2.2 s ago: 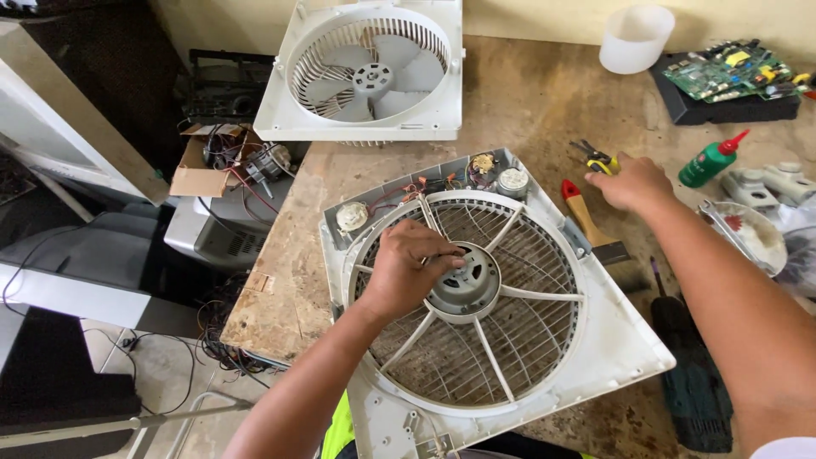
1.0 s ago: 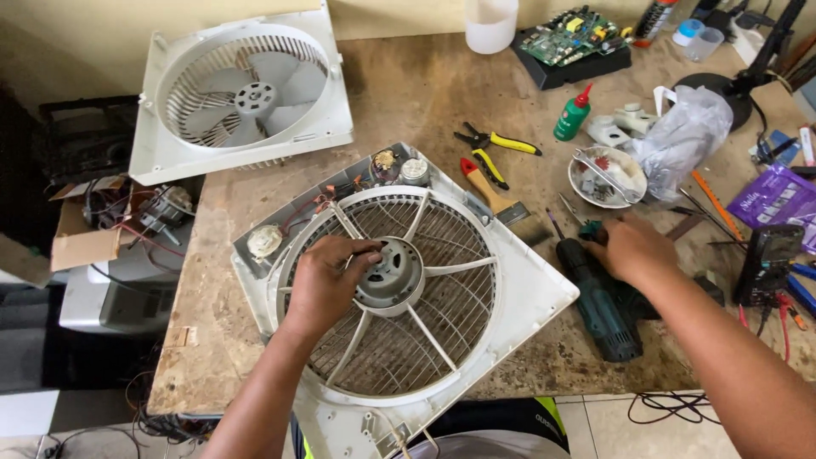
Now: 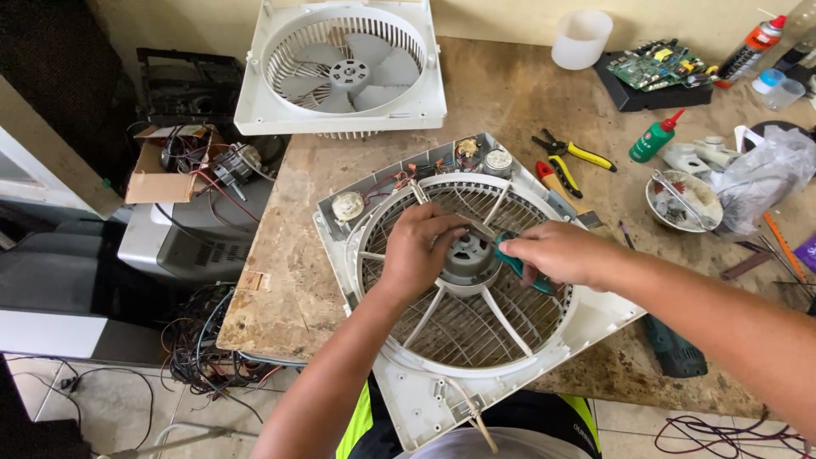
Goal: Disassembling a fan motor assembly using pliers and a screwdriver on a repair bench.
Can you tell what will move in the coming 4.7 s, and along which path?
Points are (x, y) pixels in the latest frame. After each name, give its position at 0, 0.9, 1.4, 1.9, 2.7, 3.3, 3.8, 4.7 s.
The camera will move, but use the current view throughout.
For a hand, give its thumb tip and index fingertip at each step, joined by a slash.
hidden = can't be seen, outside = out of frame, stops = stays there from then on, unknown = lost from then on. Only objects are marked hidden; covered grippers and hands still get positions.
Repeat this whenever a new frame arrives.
left hand: (461, 226)/(468, 219) (466, 223)/(471, 220) (466, 230)/(472, 228) (473, 235)/(478, 233) (464, 235)/(471, 232) (467, 238)/(477, 239) (502, 269)/(458, 215) (486, 256)/(438, 206)
right hand: (498, 247)/(514, 269) (504, 250)/(512, 277) (497, 251)/(515, 278) (515, 257)/(522, 287) (500, 262)/(512, 301) (500, 269)/(517, 282) (504, 271)/(521, 285) (498, 260)/(509, 289)

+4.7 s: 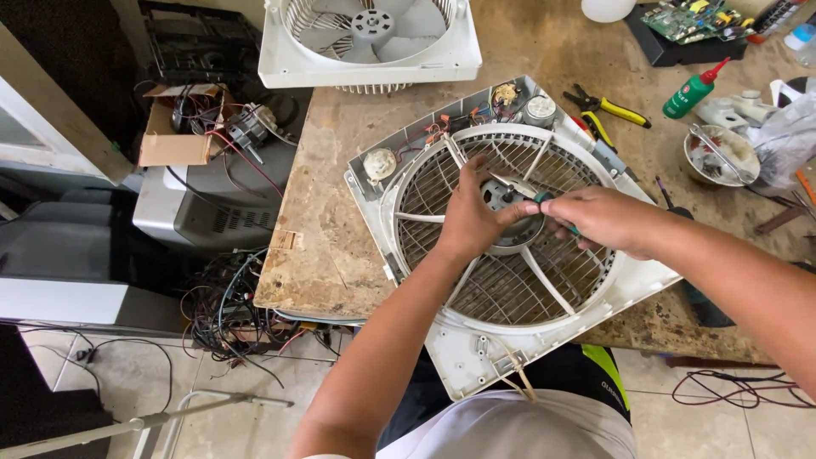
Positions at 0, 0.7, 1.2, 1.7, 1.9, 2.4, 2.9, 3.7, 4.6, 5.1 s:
green-handled needle-nose pliers: (542, 199) (550, 211) (543, 213) stops
left hand: (536, 204)/(478, 157) (536, 219)/(493, 164) (532, 217)/(487, 164) (537, 216)/(486, 167) (534, 221)/(488, 169) (536, 216)/(488, 169) (535, 218)/(485, 170) (534, 216)/(484, 166) (538, 219)/(483, 172) (536, 225)/(482, 174)
right hand: (548, 208)/(558, 238) (556, 214)/(556, 238) (549, 219)/(548, 249) (552, 220)/(537, 232) (552, 224)/(549, 257) (550, 219)/(531, 227) (550, 211)/(541, 225) (549, 215)/(556, 250) (542, 209)/(555, 245) (544, 223)/(558, 255)

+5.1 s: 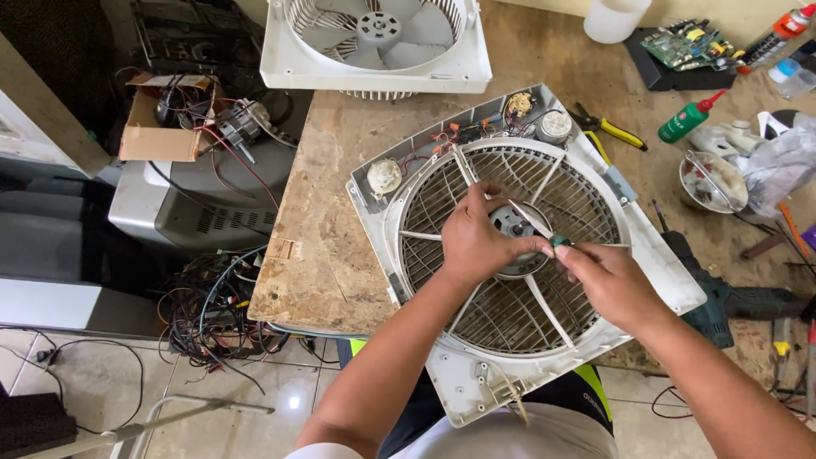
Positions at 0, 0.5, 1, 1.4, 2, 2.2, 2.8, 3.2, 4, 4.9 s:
green-handled needle-nose pliers: (558, 241) (562, 254) (560, 226) (580, 200) (551, 219) (572, 219) (598, 233) (545, 257) (546, 233) (597, 246)
white fan grille housing with motor: (514, 246) (513, 245) (504, 236) (502, 238) (501, 235) (503, 236) (501, 238) stops
left hand: (551, 249)/(496, 193) (550, 250)/(507, 183) (536, 201)/(535, 193) (539, 190)/(536, 187) (541, 188)/(539, 186) (538, 188)/(537, 186) (538, 202)/(533, 199) (543, 203)/(538, 195) (539, 203)/(536, 196) (535, 202)/(524, 206)
right hand: (558, 247)/(570, 280) (573, 249)/(551, 257) (580, 221)/(574, 228) (609, 203)/(589, 199) (578, 228)/(560, 230) (594, 213)/(576, 218) (616, 250)/(608, 213) (581, 273)/(558, 262) (573, 242)/(554, 231) (632, 249)/(591, 247)

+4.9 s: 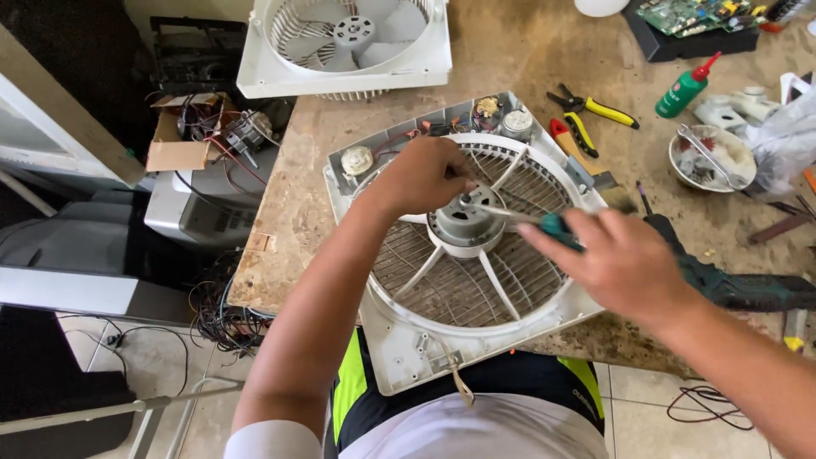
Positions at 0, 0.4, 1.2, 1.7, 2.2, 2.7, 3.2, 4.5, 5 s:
green-handled needle-nose pliers: (553, 227) (730, 309) (610, 342) (590, 301) (584, 296) stops
right hand: (571, 227)/(521, 225) (720, 321)/(749, 288) (615, 362)/(605, 326) (600, 340)/(582, 301) (664, 385)/(653, 351) (672, 432)/(663, 418) (615, 357)/(611, 355) (584, 291)/(586, 286) (536, 375)/(545, 363)

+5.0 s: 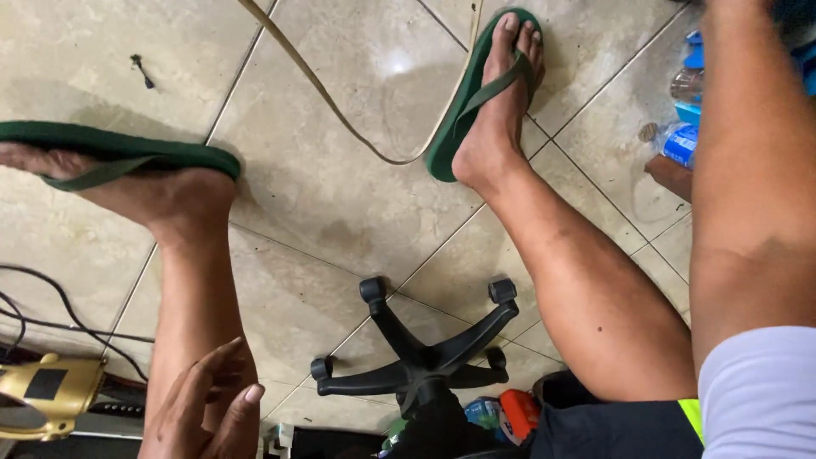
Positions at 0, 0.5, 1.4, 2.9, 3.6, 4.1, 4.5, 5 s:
left hand: (249, 389)/(237, 347) outside/(244, 420) unknown
right hand: (516, 28)/(539, 27) (551, 170)/(534, 175) unknown

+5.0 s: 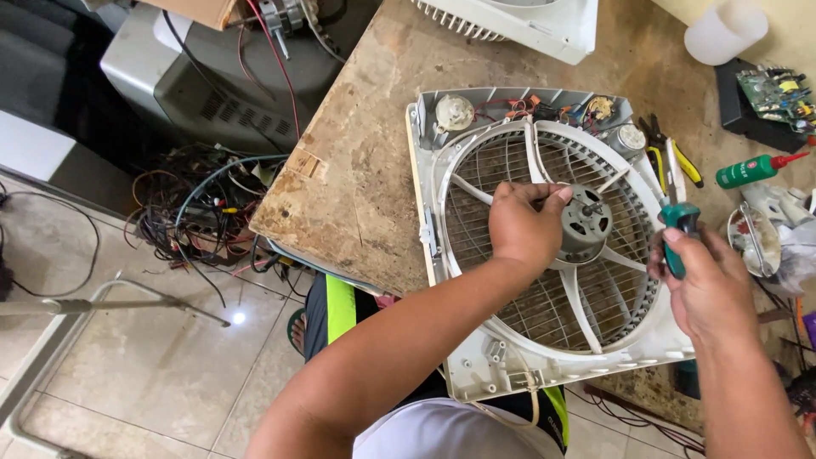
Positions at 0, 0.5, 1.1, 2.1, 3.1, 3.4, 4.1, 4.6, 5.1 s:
green-handled needle-nose pliers: (678, 222) (634, 195) (640, 213) (755, 188) (703, 153) (724, 219) (740, 401) stops
white fan grille housing with motor: (569, 233) (572, 232) (578, 237) (569, 232) (552, 239) (581, 252) (572, 242) stops
left hand: (567, 189)/(559, 193) (577, 209)/(572, 207) (589, 226)/(584, 221) (578, 196)/(565, 191) (565, 221)/(551, 225) (580, 226)/(569, 226) (571, 234)/(568, 233) (572, 233)/(573, 230) (579, 229)/(577, 227)
right hand: (665, 231)/(663, 223) (617, 211)/(623, 202) (630, 233)/(637, 218) (670, 214)/(679, 174) (642, 154)/(653, 141) (643, 212)/(644, 189) (664, 385)/(687, 361) (654, 388)/(678, 361) (635, 380)/(626, 346)

